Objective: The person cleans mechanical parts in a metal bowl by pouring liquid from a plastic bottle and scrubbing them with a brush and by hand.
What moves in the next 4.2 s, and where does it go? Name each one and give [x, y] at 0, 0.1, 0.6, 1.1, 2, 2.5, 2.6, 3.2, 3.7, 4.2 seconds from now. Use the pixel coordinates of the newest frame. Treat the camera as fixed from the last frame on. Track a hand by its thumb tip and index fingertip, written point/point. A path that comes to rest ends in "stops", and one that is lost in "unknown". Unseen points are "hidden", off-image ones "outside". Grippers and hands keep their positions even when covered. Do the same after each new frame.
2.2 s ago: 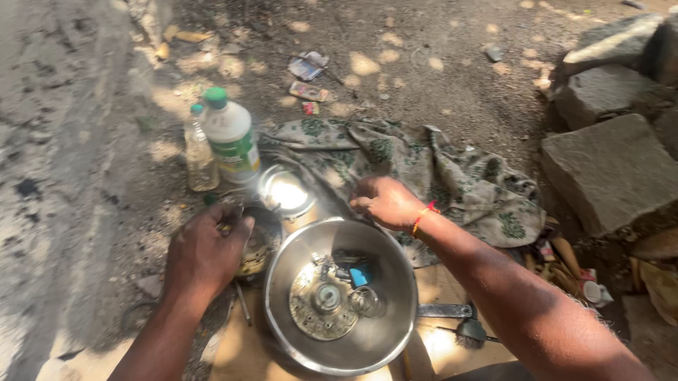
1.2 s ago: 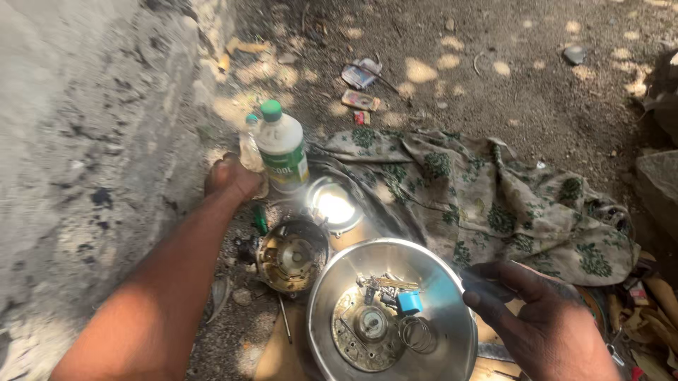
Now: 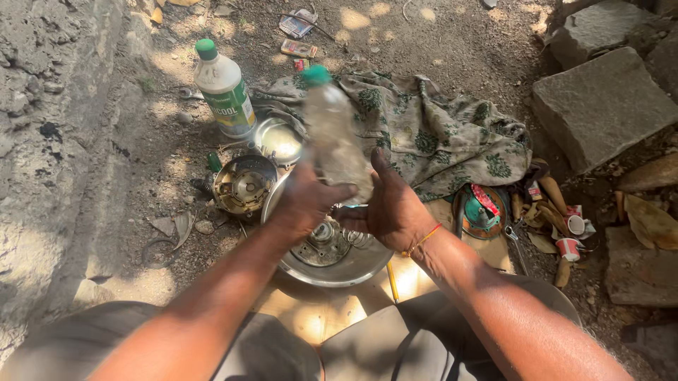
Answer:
clear plastic bottle: [335, 140] [343, 153] [361, 186] [390, 172] [407, 164] [407, 158] [404, 151] [397, 158] [410, 156] [408, 156]
small teal bottle cap: [315, 76] [314, 101] [300, 187] [338, 195] [308, 197] hidden hidden hidden hidden hidden
left hand: [357, 189]/[338, 147] [367, 194]/[348, 154] [306, 191]/[310, 180] [357, 203]/[339, 184] [315, 199]/[319, 204] [335, 202]/[340, 199] [336, 202]/[341, 202] [337, 203]/[342, 207] [341, 192]/[344, 211] [347, 202]/[355, 207]
right hand: [373, 156]/[343, 170] [374, 158]/[349, 166] [393, 166]/[395, 162] [409, 155]/[379, 157] [412, 151]/[397, 150] [398, 154]/[417, 140] [397, 151]/[419, 136] [390, 149]/[391, 147] [406, 148]/[417, 138] [404, 150]/[411, 146]

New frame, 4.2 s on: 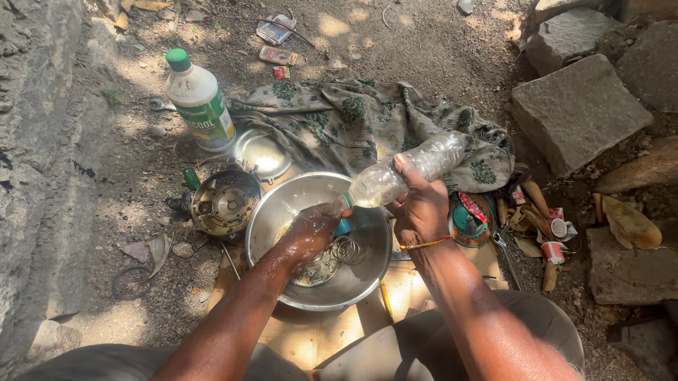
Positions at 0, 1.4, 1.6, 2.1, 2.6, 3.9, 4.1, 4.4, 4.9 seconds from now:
clear plastic bottle: [408, 170] [411, 167] [412, 165] [414, 162] [412, 159] [409, 154] [409, 156] [425, 150] [438, 141]
black round metal housing: [225, 203] [225, 203] [225, 203] [225, 201] [209, 187] [329, 225] [320, 214] [311, 199] [322, 203]
left hand: [338, 213]/[346, 218] [327, 224]/[330, 221] [305, 208]/[311, 202] [202, 208]/[204, 215] [188, 190]/[192, 195] [305, 221]/[304, 220] [292, 211]/[295, 216] [277, 201]/[290, 202] [287, 209]/[293, 209]
right hand: [400, 160]/[406, 155] [418, 147]/[411, 147] [418, 146]/[411, 145] [421, 143]/[413, 140] [421, 143]/[414, 139] [410, 142]/[414, 136] [412, 146]/[413, 139] [429, 139]/[425, 133] [433, 133]/[431, 123]

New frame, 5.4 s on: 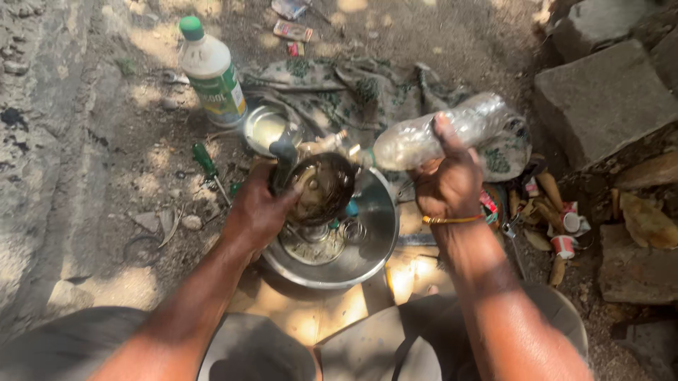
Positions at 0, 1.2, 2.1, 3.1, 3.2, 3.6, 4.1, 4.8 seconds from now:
clear plastic bottle: [438, 133] [379, 159] [332, 146] [347, 136] [360, 126] [336, 147] [392, 118] [402, 114]
black round metal housing: [319, 188] [321, 237] [315, 225] [308, 222] [312, 223] [311, 226] [320, 216] [322, 209]
left hand: [297, 194]/[287, 181] [296, 244]/[326, 219] [316, 252]/[303, 180] [315, 262]/[289, 184] [320, 268]/[296, 188] [313, 293]/[328, 227] [328, 228]/[320, 212] [266, 185]/[272, 184]
right hand: [438, 127]/[436, 119] [371, 152]/[385, 137] [333, 146]/[344, 131] [333, 152]/[350, 128] [336, 147]/[347, 130] [332, 159]/[346, 129] [373, 140]/[398, 110] [386, 128]/[414, 103]

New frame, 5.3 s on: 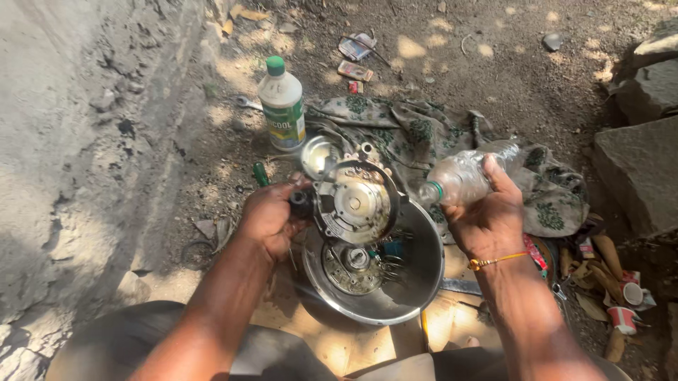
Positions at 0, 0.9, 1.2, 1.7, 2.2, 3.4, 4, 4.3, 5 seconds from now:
clear plastic bottle: [471, 175] [540, 154] [538, 150] [487, 179] [478, 262] hidden [478, 232] [506, 224] [405, 227]
small teal bottle cap: [372, 253] [372, 253] [372, 253] [372, 253] [372, 253] [370, 224] [353, 203] [346, 193] [359, 213]
black round metal housing: [357, 201] [347, 139] [351, 146] [343, 147] stops
left hand: [295, 174]/[306, 180] [304, 133]/[309, 137] [313, 138]/[314, 141] [347, 201]/[337, 188] [341, 241]/[346, 244] [376, 231]/[372, 216] [361, 203]/[351, 209] [354, 195]/[354, 197] [365, 197]/[358, 220]
right hand: [492, 154]/[471, 152] [565, 140]/[546, 134] [570, 135]/[541, 127] [488, 160]/[476, 157] [464, 221]/[481, 201] [428, 216]/[420, 200] [468, 247]/[462, 217] [509, 249]/[522, 207] [400, 250]/[417, 221]

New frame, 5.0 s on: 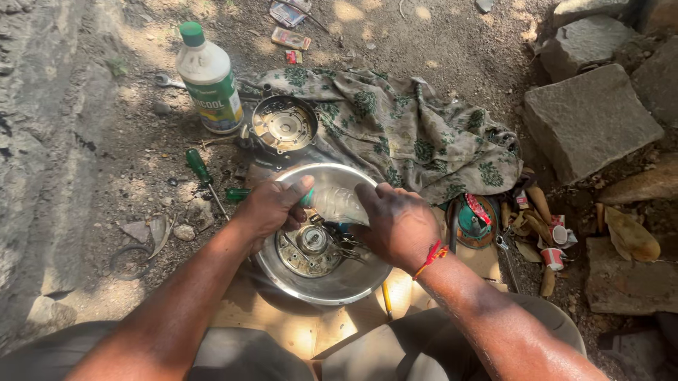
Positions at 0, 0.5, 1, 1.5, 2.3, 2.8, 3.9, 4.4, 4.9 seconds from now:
clear plastic bottle: [355, 206] [361, 217] [355, 206] [362, 215] [360, 210] [363, 215] [409, 249] stops
small teal bottle cap: [307, 197] [314, 189] [306, 190] [317, 183] [315, 195] [316, 192] hidden hidden [388, 202]
left hand: [310, 180]/[306, 205] [311, 187]/[317, 189] [312, 178]/[304, 201] [311, 189]/[319, 180] [314, 183]/[304, 211] [319, 193]/[317, 199] [294, 228]/[304, 220] [275, 206]/[288, 194] [272, 203]/[289, 194]
right hand: [352, 231]/[366, 199] [347, 246]/[363, 195] [350, 229]/[360, 187] [352, 242]/[366, 194] [351, 231]/[360, 184] [352, 239]/[361, 191] [333, 249]/[328, 227] [329, 246]/[325, 230] [321, 245]/[300, 236]

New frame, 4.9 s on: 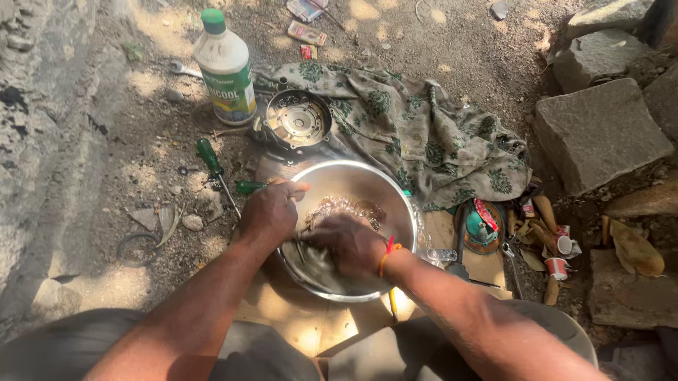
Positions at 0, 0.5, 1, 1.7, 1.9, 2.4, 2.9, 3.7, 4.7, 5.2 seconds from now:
perforated metal disc with hub: [322, 236] [322, 236] [322, 236] [322, 236] [322, 236] [319, 251] [339, 215] [326, 176] [325, 180] [332, 203]
left hand: [290, 189]/[306, 180] [290, 195]/[303, 187] [282, 188]/[303, 183] [288, 192]/[306, 183] [290, 190]/[308, 183] [292, 189]/[310, 181] [299, 181]/[307, 177] [303, 141]/[317, 147] [292, 154]/[306, 150] [306, 184]/[315, 183]
right hand: [336, 233]/[316, 223] [342, 238]/[332, 216] [343, 203]/[337, 193] [346, 231]/[348, 223] [345, 224]/[338, 216] [338, 246]/[314, 227] [348, 202]/[341, 202] [334, 222]/[337, 212] [379, 191]/[381, 203] [301, 243]/[309, 191]

